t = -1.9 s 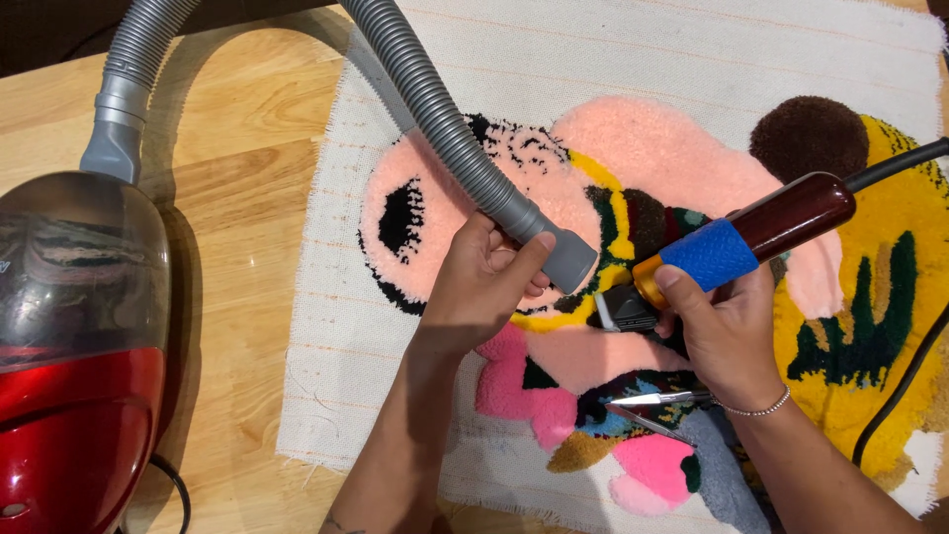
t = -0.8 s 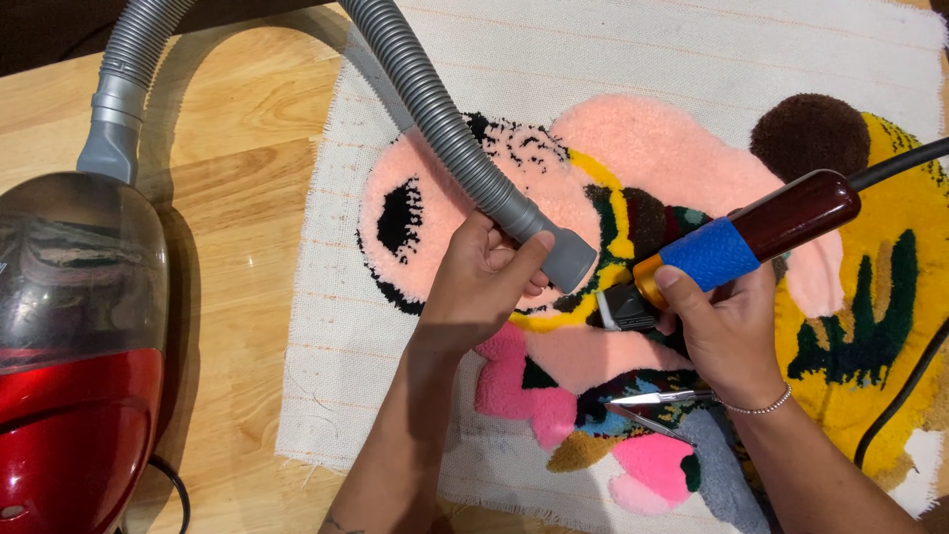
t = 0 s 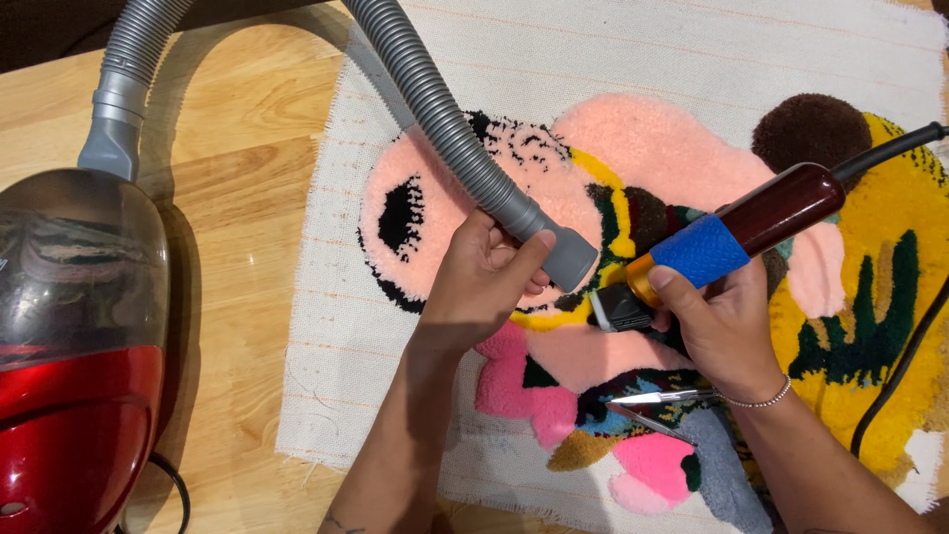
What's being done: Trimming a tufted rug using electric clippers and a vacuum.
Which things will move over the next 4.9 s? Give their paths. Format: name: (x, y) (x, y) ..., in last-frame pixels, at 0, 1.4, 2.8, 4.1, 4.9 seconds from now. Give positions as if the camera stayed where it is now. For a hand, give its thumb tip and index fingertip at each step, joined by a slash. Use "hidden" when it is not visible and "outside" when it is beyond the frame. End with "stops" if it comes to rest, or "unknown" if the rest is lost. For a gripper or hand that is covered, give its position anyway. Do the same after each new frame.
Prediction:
grey ribbed vacuum hose with nozzle: (454, 139) (457, 142) (461, 143) (462, 143) (473, 143)
maroon electric clippers with blue tape: (721, 243) (698, 228) (690, 222) (683, 233) (718, 261)
right hand: (656, 269)/(678, 251) (643, 270)/(653, 248) (639, 277)/(647, 238) (630, 285)/(639, 256) (657, 297)/(682, 256)

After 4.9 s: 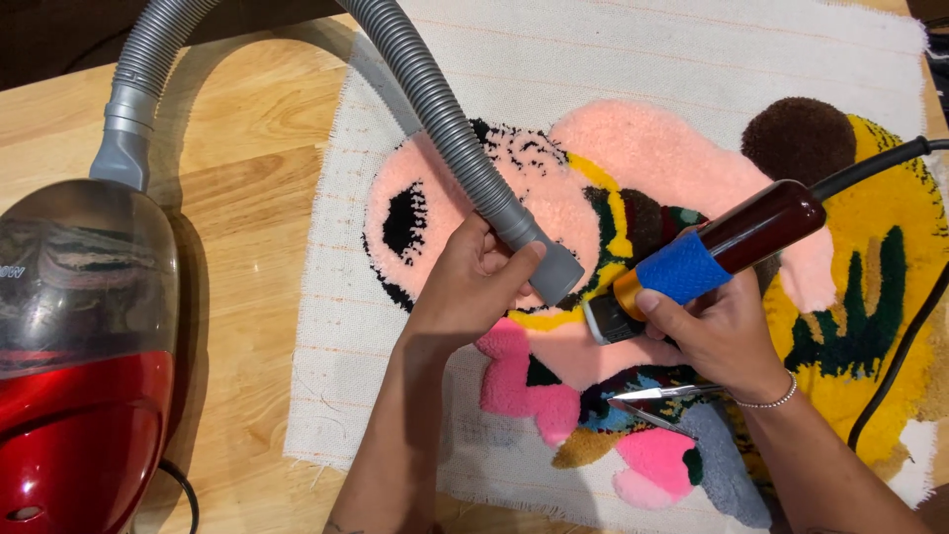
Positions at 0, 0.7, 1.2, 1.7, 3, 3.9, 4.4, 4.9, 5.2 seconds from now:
maroon electric clippers with blue tape: (703, 260) (697, 285) (697, 298) (705, 298) (687, 288) (684, 283) (681, 281) (696, 282) (684, 285)
right hand: (645, 296)/(669, 255) (629, 312)/(659, 283) (633, 307)/(645, 307) (640, 308)/(652, 310) (628, 307)/(646, 304) (622, 309)/(646, 285) stops

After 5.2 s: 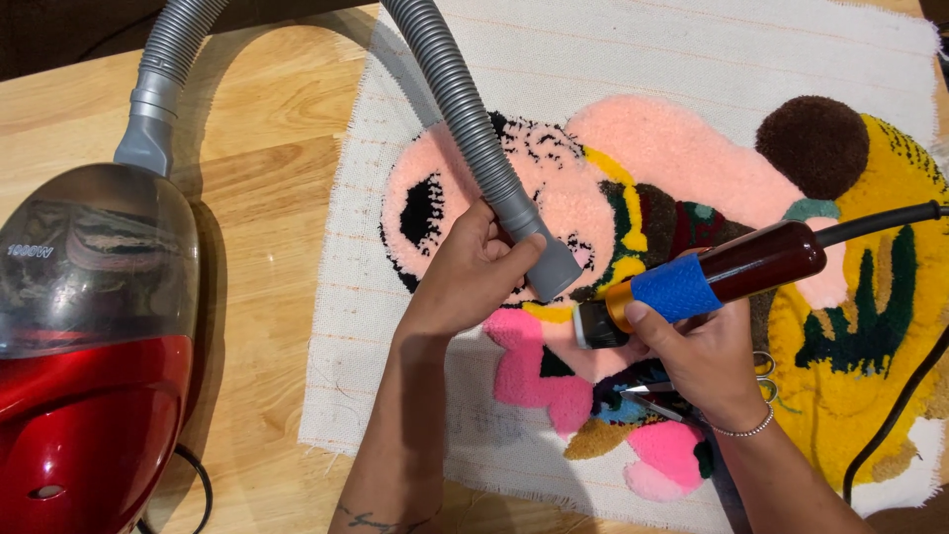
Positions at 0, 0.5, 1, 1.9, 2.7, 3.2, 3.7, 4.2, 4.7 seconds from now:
grey ribbed vacuum hose with nozzle: (476, 144) (478, 145) (485, 146) (497, 153) (485, 149) stops
maroon electric clippers with blue tape: (697, 282) (690, 289) (711, 293) (693, 308) (696, 313) (687, 310) (695, 310) (682, 310) (671, 311)
right hand: (633, 304)/(663, 278) (625, 307)/(648, 300) (644, 306)/(662, 303) (626, 316)/(639, 305) (630, 316)/(652, 306) (625, 313)/(637, 308) (632, 313)/(645, 308) (622, 314)/(636, 312) (607, 312)/(619, 308)

